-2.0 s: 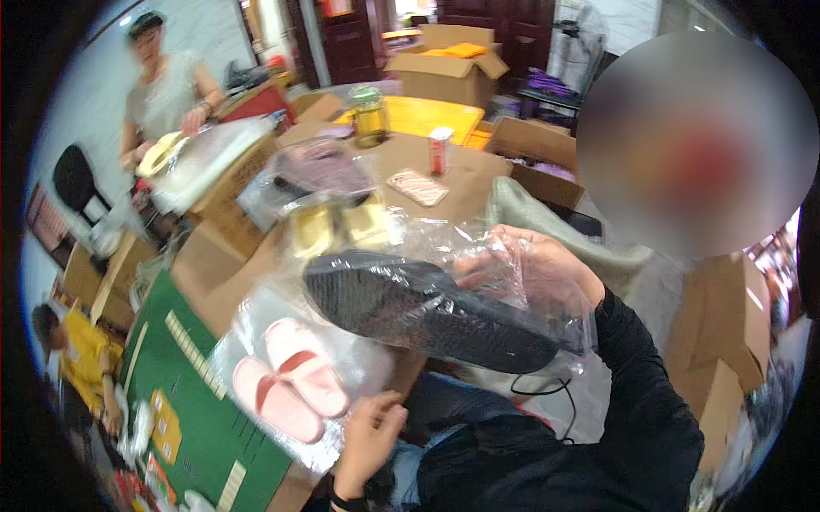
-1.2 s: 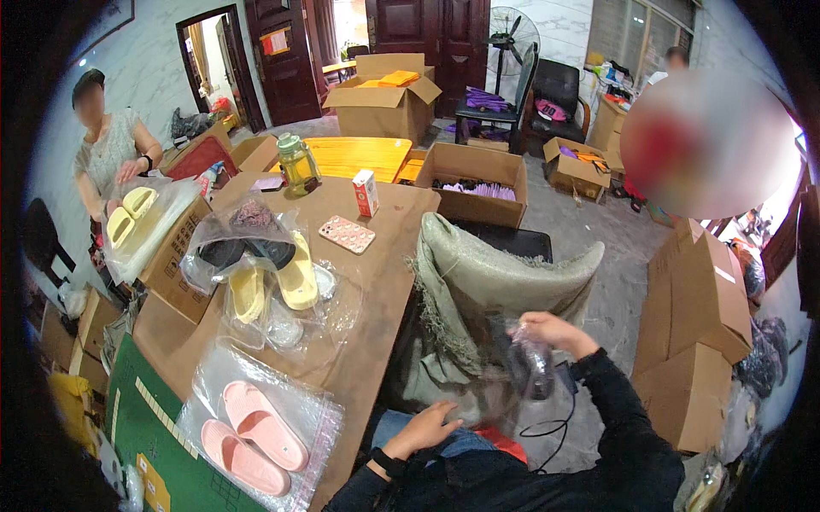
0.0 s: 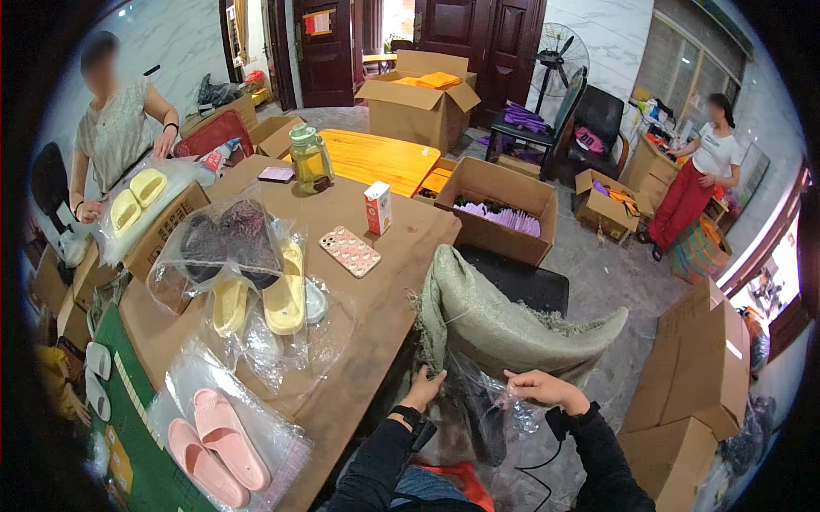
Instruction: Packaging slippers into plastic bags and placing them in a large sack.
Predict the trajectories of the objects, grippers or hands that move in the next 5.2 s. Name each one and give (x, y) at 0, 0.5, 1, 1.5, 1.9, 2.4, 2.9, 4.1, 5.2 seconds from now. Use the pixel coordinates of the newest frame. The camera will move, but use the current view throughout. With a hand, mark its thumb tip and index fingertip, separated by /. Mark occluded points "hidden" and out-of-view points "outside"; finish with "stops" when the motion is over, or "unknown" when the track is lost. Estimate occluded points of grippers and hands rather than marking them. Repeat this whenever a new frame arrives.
bagged black slippers: (484, 416) (507, 405) (433, 394) hidden hidden hidden hidden hidden hidden
large green woven sack: (500, 339) (491, 340) (425, 412) (438, 430) (440, 396) (445, 402) (411, 418) (443, 383) (459, 370)
bunch of bagged dark and grey slippers: (228, 246) (228, 246) (228, 246) (228, 246) (225, 246) (237, 228) (317, 163) (457, 386) hidden
bunch of bagged yellow and white slippers: (265, 307) (265, 307) (265, 307) (265, 307) (265, 307) (265, 307) (265, 307) (265, 307) (277, 293)
left hand: (444, 372)/(425, 364) (423, 391)/(433, 398) (399, 424)/(409, 417) (402, 422)/(413, 413) (401, 417)/(409, 422) (406, 426)/(415, 419) (377, 418)/(392, 410) (400, 414)/(412, 406) (393, 419)/(406, 416)
right hand: (509, 391)/(515, 400) (513, 369)/(515, 367) (443, 361)/(444, 344) (242, 324)/(241, 238) (238, 304)/(210, 244) (240, 250)/(246, 242) (387, 170)/(407, 127) (468, 397)/(475, 376) (289, 344)/(282, 332)

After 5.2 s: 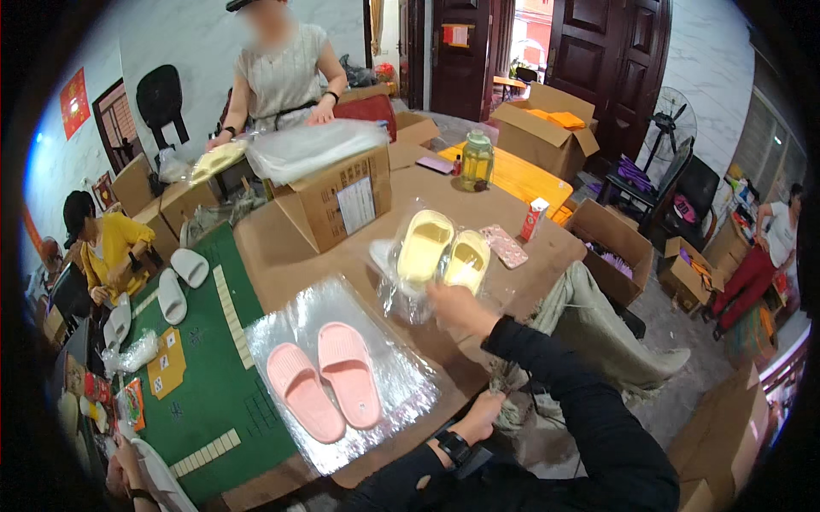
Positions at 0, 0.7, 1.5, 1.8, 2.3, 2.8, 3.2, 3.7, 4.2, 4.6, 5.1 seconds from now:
large green woven sack: (589, 343) (529, 389) (571, 350) (559, 347) (559, 359) (570, 349) stops
bunch of bagged yellow and white slippers: (438, 259) (618, 357) hidden hidden hidden hidden hidden hidden hidden hidden hidden
pair of pink slippers: (325, 381) (325, 381) (325, 381) (325, 381) (325, 381) (325, 381) (322, 384) (335, 366) (330, 362) (338, 424) (393, 462)
left hand: (504, 388)/(514, 389) (494, 374)/(502, 370) (558, 364)/(566, 376) (542, 354)/(559, 364) (506, 404)/(509, 404) (372, 383)/(377, 373) (322, 437)/(315, 427) (357, 451)/(353, 440) (362, 455)/(355, 433) (359, 447)/(355, 432) (351, 445)/(348, 437)
right hand: (436, 304)/(435, 293) (686, 322)/(683, 324) (572, 334)/(561, 336) (552, 357)/(543, 360) (570, 397)/(577, 403) (460, 402)/(456, 396) (358, 424)/(350, 411) (320, 395)/(319, 382) (318, 376)/(327, 358) (369, 430)/(372, 419) (437, 452)/(414, 458)

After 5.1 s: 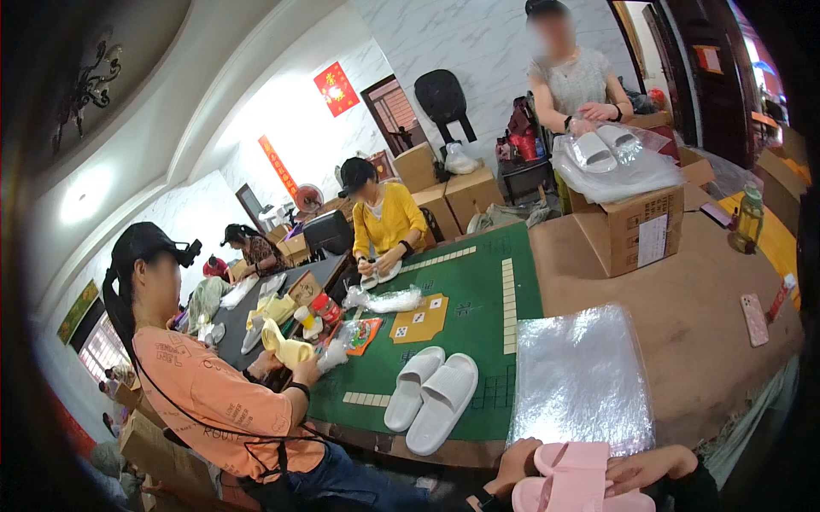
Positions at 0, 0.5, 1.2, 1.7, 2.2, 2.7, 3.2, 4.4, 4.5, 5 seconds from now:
pair of pink slippers: (574, 483) (571, 495) (598, 431) (597, 408) (594, 394) (591, 399) (591, 394) (600, 382) stops
clear plastic bag: (580, 381) (581, 380) (571, 379) (595, 379) (599, 386) (594, 389) stops
left hand: (545, 455)/(548, 447) (529, 436)/(528, 434) (559, 450)/(569, 434) (566, 457)/(578, 440) (571, 484)/(588, 472) (563, 479)/(568, 472) (565, 486)/(572, 478) (550, 487)/(556, 480) (552, 484)/(557, 478) (550, 471)/(556, 466)
right hand: (610, 492)/(589, 489) (590, 507)/(579, 500) (592, 456)/(596, 444) (578, 442)/(587, 425) (579, 418)/(583, 396) (602, 453)/(611, 421) (606, 445)/(613, 435) (573, 482)/(579, 448) (562, 493)/(573, 441) (574, 471)/(575, 430)

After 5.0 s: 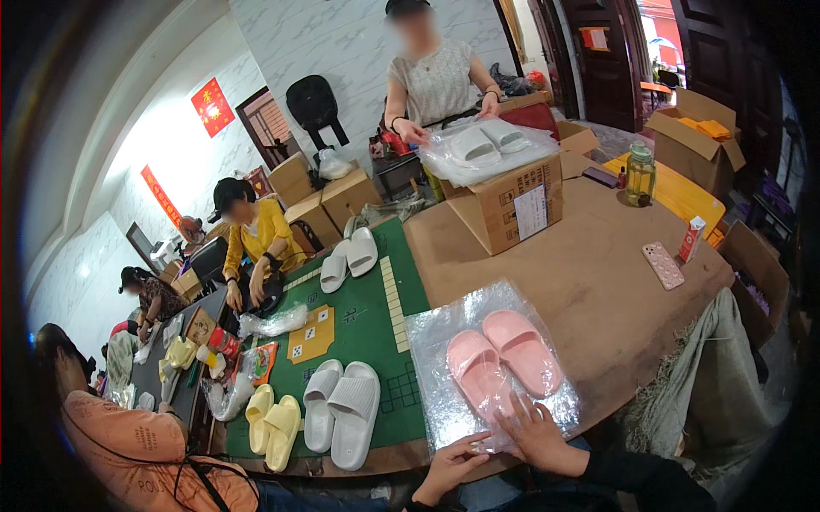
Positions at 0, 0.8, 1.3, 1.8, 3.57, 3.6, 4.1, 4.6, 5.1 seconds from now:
pair of pink slippers: (505, 364) (535, 366) (610, 274) (609, 283) stops
clear plastic bag: (500, 366) (545, 349) (611, 277) (615, 297) stops
pair of light grey slippers: (341, 411) (341, 411) (341, 411) (341, 411) (437, 424) (443, 423) (479, 379) stops
left hand: (486, 458)/(490, 452) (483, 451)/(483, 441) (487, 455)/(490, 442) (487, 453)/(488, 437) (410, 427)/(412, 430) (417, 427)/(420, 429) (487, 400)/(478, 386) (479, 459)/(480, 441) (489, 460)/(487, 443)
right hand: (513, 450)/(497, 414) (592, 329)/(594, 324) (643, 277)/(645, 274) (520, 449)/(510, 430) (504, 467)/(493, 445) (504, 467)/(493, 445) (503, 471)/(492, 448) (498, 470)/(491, 449) unknown

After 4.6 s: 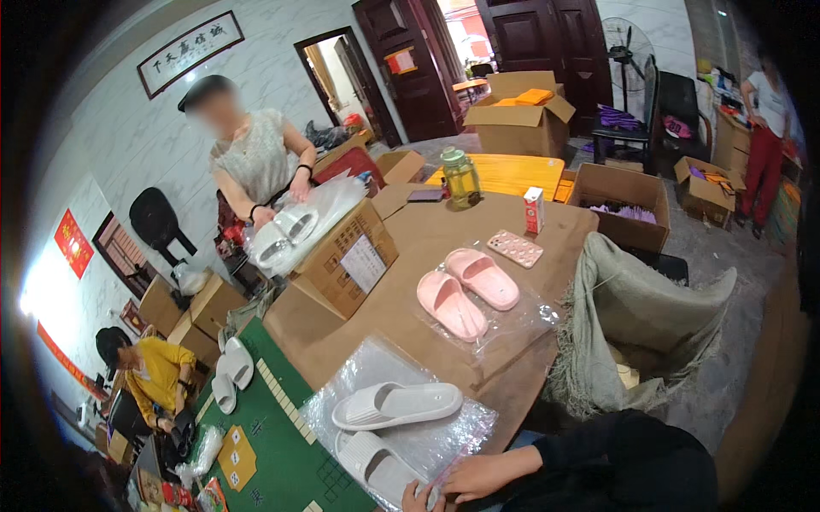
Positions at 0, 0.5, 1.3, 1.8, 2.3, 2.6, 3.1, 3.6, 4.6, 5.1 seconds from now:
left hand: (440, 498)/(429, 483) (451, 493)/(438, 481) (456, 493)/(442, 479) stops
right hand: (463, 498)/(445, 484) (695, 474)/outside (687, 470)/outside (616, 487)/outside (529, 505)/outside (524, 509)/outside (562, 477)/outside (561, 474)/outside (536, 468)/outside (524, 464)/outside

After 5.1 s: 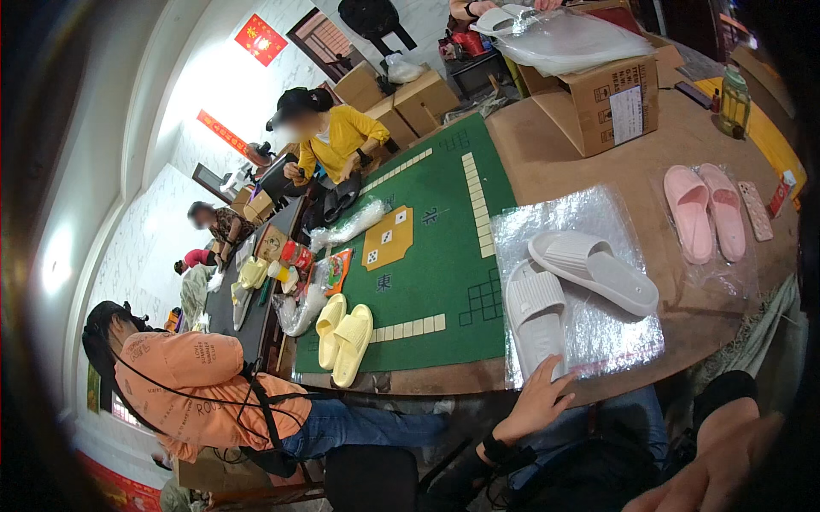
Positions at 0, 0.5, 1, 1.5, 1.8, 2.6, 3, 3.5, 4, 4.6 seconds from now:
pair of light grey slippers: (565, 297) (565, 297) (565, 297) (557, 293) (569, 285) (567, 301) (586, 295) (581, 374) (585, 399) (586, 411)

